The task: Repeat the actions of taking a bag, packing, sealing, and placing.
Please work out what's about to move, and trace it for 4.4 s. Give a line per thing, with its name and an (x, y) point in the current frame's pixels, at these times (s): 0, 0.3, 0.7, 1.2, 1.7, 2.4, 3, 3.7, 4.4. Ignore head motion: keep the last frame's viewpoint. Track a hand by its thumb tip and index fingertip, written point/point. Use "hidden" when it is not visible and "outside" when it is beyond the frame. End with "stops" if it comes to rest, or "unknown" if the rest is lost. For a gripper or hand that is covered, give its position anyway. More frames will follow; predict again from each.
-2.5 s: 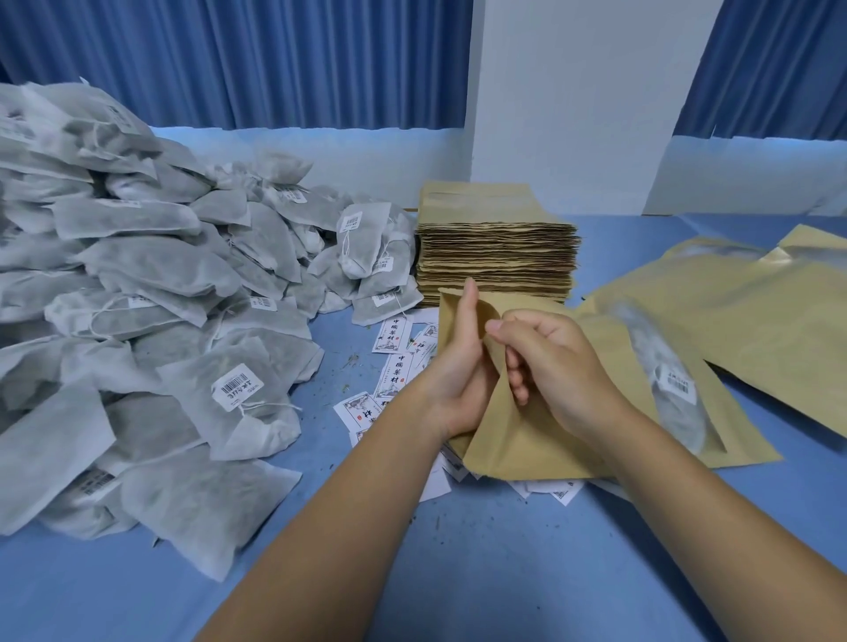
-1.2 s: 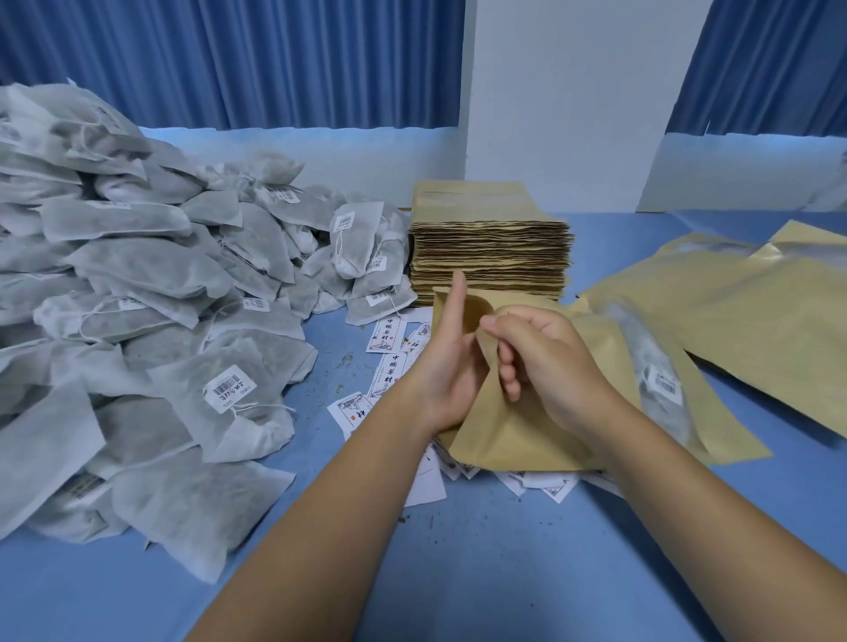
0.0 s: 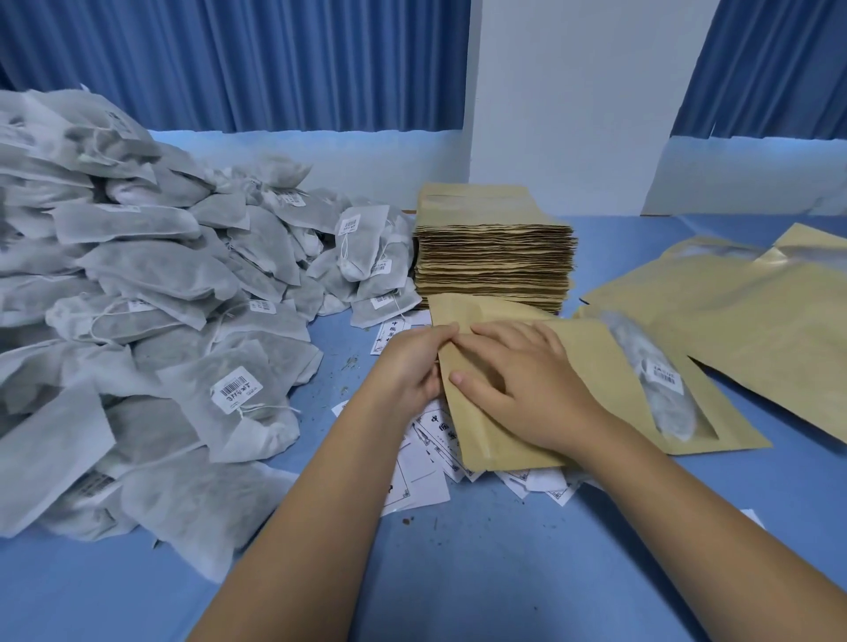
kraft paper pouch with window: (596, 387) (562, 369) (518, 389) (501, 378) (434, 284) (442, 252) (448, 256) (453, 254) (514, 263)
left hand: (457, 329)/(466, 334) (431, 307)/(447, 314) (410, 306)/(418, 319) (389, 290)/(403, 295) (315, 291)/(325, 284) (363, 296)/(358, 275) (500, 302)/(491, 338) (450, 295)/(450, 317) (485, 296)/(487, 323)
right hand: (455, 368)/(449, 331) (485, 336)/(473, 326) (495, 341)/(485, 334) (510, 322)/(492, 313) (506, 330)/(493, 303) (515, 311)/(511, 343) (504, 327)/(510, 357) (512, 313)/(511, 343) (515, 315)/(510, 332)

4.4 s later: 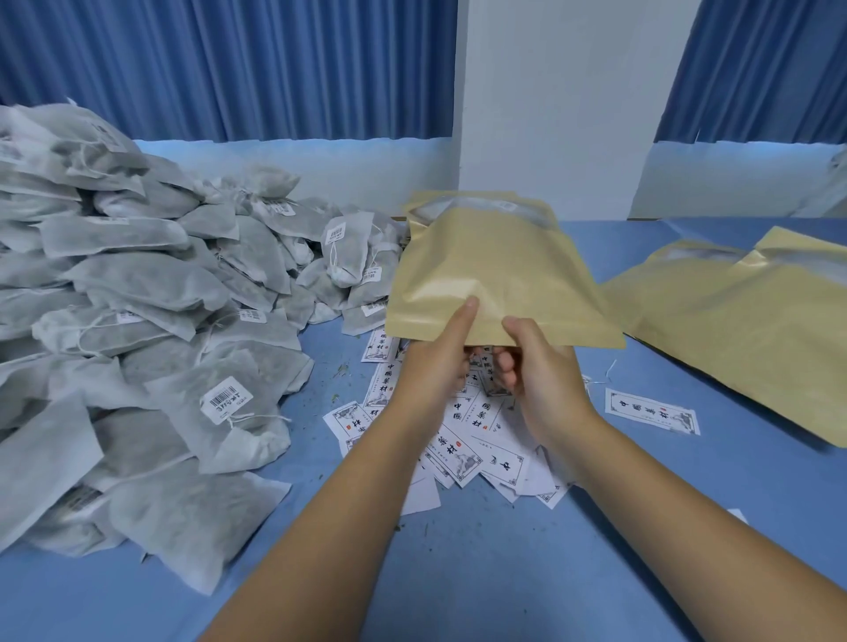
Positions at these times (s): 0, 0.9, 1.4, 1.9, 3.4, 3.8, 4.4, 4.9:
kraft paper pouch with window: (492, 271) (556, 265) (736, 213) (781, 364) stops
kraft paper pouch with window: (468, 212) (468, 212) (468, 212) (468, 212) (480, 249) (519, 284) (527, 292) (558, 334)
left hand: (473, 302)/(475, 328) (482, 315)/(490, 345) (404, 303)/(439, 327) (407, 323)/(425, 327) (460, 304)/(462, 312) (440, 310)/(447, 322) (463, 335)/(471, 342) (478, 330)/(485, 320)
right hand: (503, 320)/(498, 337) (486, 329)/(510, 359) (626, 265)/(611, 276) (501, 307)/(511, 270) (460, 327)/(460, 327) (445, 329)/(459, 345) (468, 322)/(483, 343) (469, 318)/(491, 340)

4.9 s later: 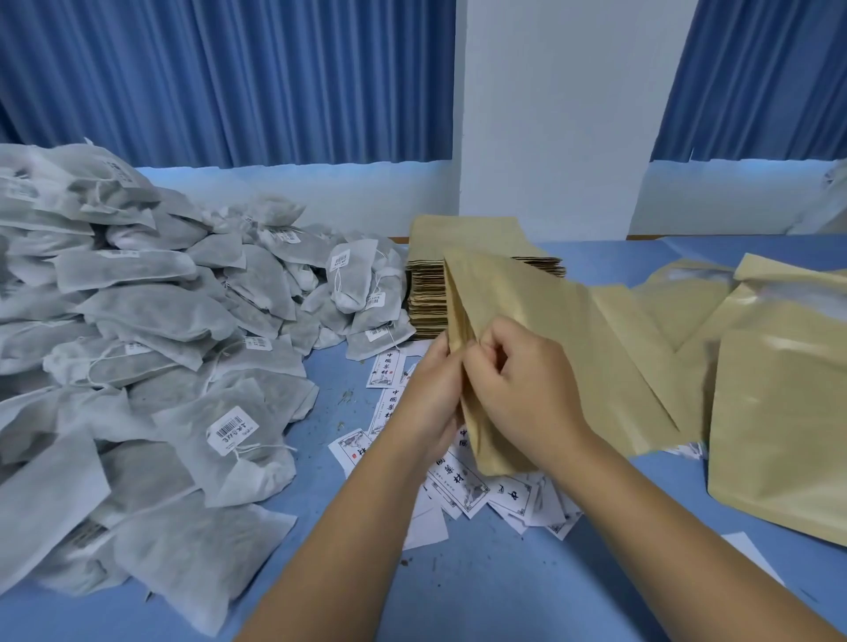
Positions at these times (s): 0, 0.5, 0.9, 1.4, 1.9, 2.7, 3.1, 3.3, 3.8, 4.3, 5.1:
kraft paper pouch with window: (562, 364) (558, 389) (546, 396) (545, 399) (553, 390) (540, 407) (558, 394) (556, 395) (555, 397) (541, 410) (549, 406)
white mesh sachet with barcode tag: (255, 361) (255, 361) (255, 361) (246, 367) (396, 333) hidden hidden hidden hidden hidden hidden
white mesh sachet with barcode tag: (285, 394) (285, 394) (285, 394) (285, 394) (285, 394) (285, 394) (245, 377) (260, 372) (429, 375) hidden hidden
white mesh sachet with barcode tag: (226, 443) (226, 443) (226, 443) (226, 443) (226, 443) (226, 443) (226, 443) (226, 443) (226, 443) (226, 443) (373, 367)
left hand: (483, 357)/(489, 347) (435, 401)/(453, 391) (412, 338)/(398, 344) (303, 382)/(276, 338) (388, 321)/(396, 343) (454, 390)/(455, 396) (327, 391)/(318, 359) (342, 383)/(334, 357) (447, 360)/(457, 363) (443, 383)/(450, 395) (355, 323)/(353, 315)
right hand: (473, 346)/(496, 369) (497, 342)/(519, 355) (451, 372)/(472, 383) (451, 376)/(475, 391) (461, 357)/(485, 374) (448, 377)/(473, 390) (463, 364)/(486, 383) (459, 365)/(482, 383) (466, 363)/(486, 374) (444, 371)/(463, 383) (451, 370)/(467, 381)

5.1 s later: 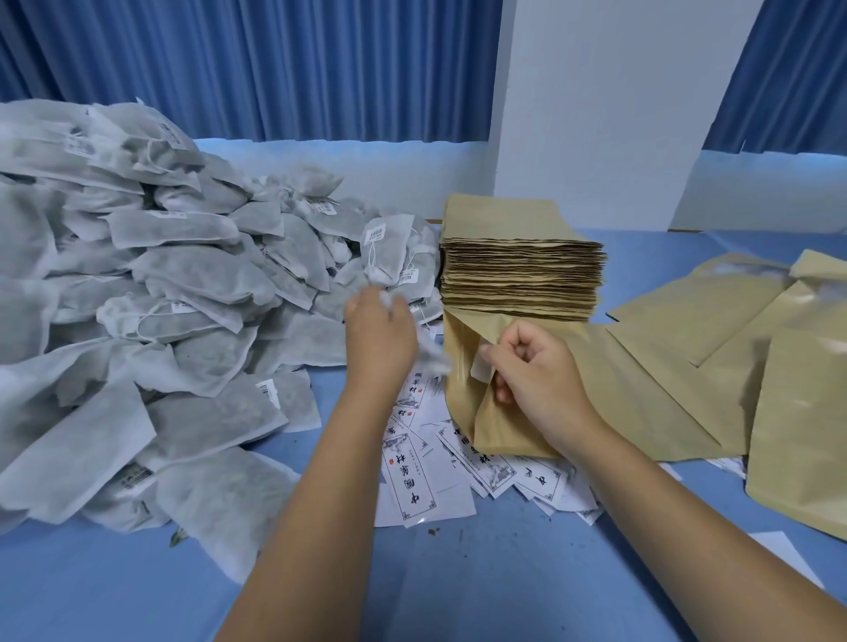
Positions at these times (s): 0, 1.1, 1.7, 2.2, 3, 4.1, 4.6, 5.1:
kraft paper pouch with window: (589, 390) (588, 387) (589, 387) (593, 384) (577, 384) (573, 388) (576, 384) (589, 370)
white mesh sachet with barcode tag: (304, 342) (304, 342) (328, 336) (479, 360) hidden hidden hidden hidden
white mesh sachet with barcode tag: (294, 400) (294, 400) (294, 400) (294, 400) (294, 400) (290, 398) (405, 344) (495, 361)
left hand: (391, 296)/(389, 289) (463, 341)/(471, 355) (367, 357)/(355, 336) (459, 340)/(462, 341) (498, 394)/(515, 402) (351, 377)/(346, 353) (388, 312)/(405, 288) (495, 335)/(498, 326)
right hand: (486, 348)/(502, 360) (487, 344)/(509, 360) (485, 346)/(508, 361) (509, 328)/(527, 348) (495, 345)/(519, 362) (476, 359)/(500, 376) (479, 354)/(507, 374) (521, 321)/(541, 342)

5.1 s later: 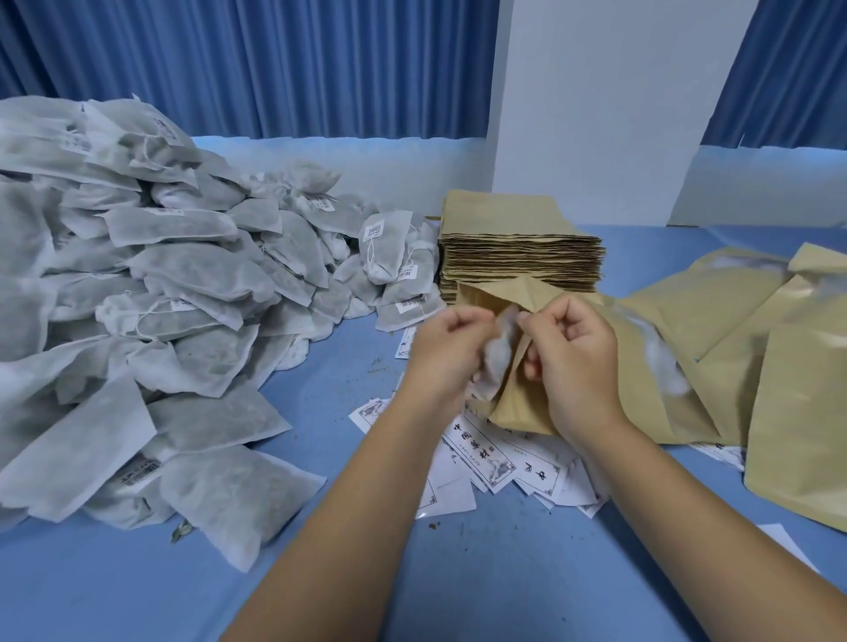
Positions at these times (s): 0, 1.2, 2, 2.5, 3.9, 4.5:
kraft paper pouch with window: (589, 364) (609, 360) (620, 360) (620, 361) (616, 363) (599, 371)
white mesh sachet with barcode tag: (495, 355) (523, 360) stops
white printed label card: hidden hidden hidden (473, 384) (430, 300) (490, 350)
left hand: (495, 330)/(497, 320) (460, 318)/(479, 310) (461, 363)/(444, 371) (477, 382)/(447, 383) (410, 286)/(427, 298) (482, 339)/(482, 356)
right hand: (521, 315)/(541, 336) (541, 313)/(555, 328) (539, 323)/(553, 337) (537, 323)/(550, 337) (530, 319)/(544, 336) (502, 334)/(521, 349)

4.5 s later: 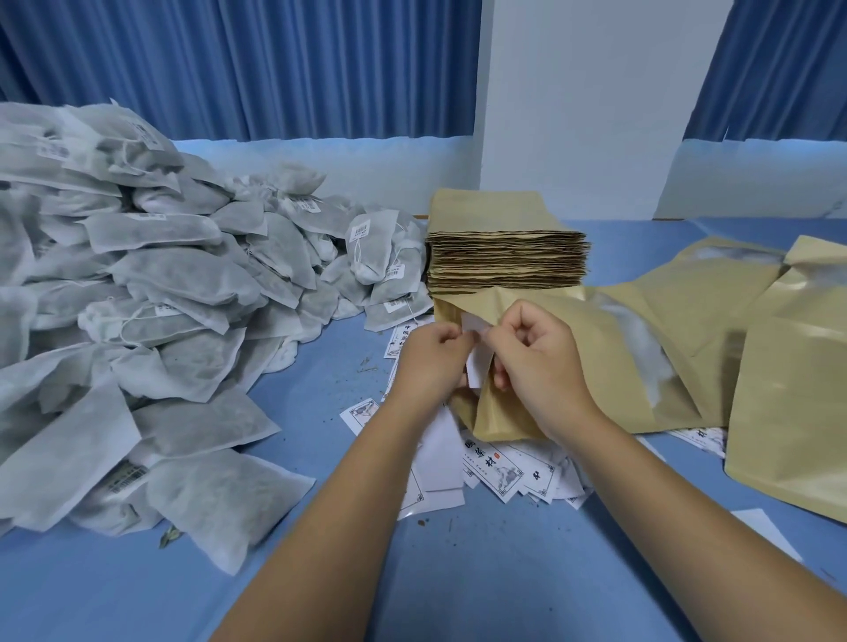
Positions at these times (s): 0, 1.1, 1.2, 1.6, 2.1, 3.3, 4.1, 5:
kraft paper pouch with window: (582, 364) (578, 360) (579, 356) (579, 348) (565, 350) (414, 243) (439, 266) (445, 258)
left hand: (469, 336)/(468, 353) (440, 312)/(446, 314) (428, 318)/(411, 299) (487, 374)/(477, 371) (455, 380)/(469, 364) (333, 278)/(340, 267) (436, 281)/(435, 298) (458, 297)/(460, 315)
right hand: (487, 330)/(506, 345) (489, 323)/(511, 339) (499, 316)/(518, 332) (517, 300)/(542, 317) (459, 360)/(465, 341) (446, 367)/(455, 386) (484, 328)/(493, 337) (502, 310)/(497, 345)

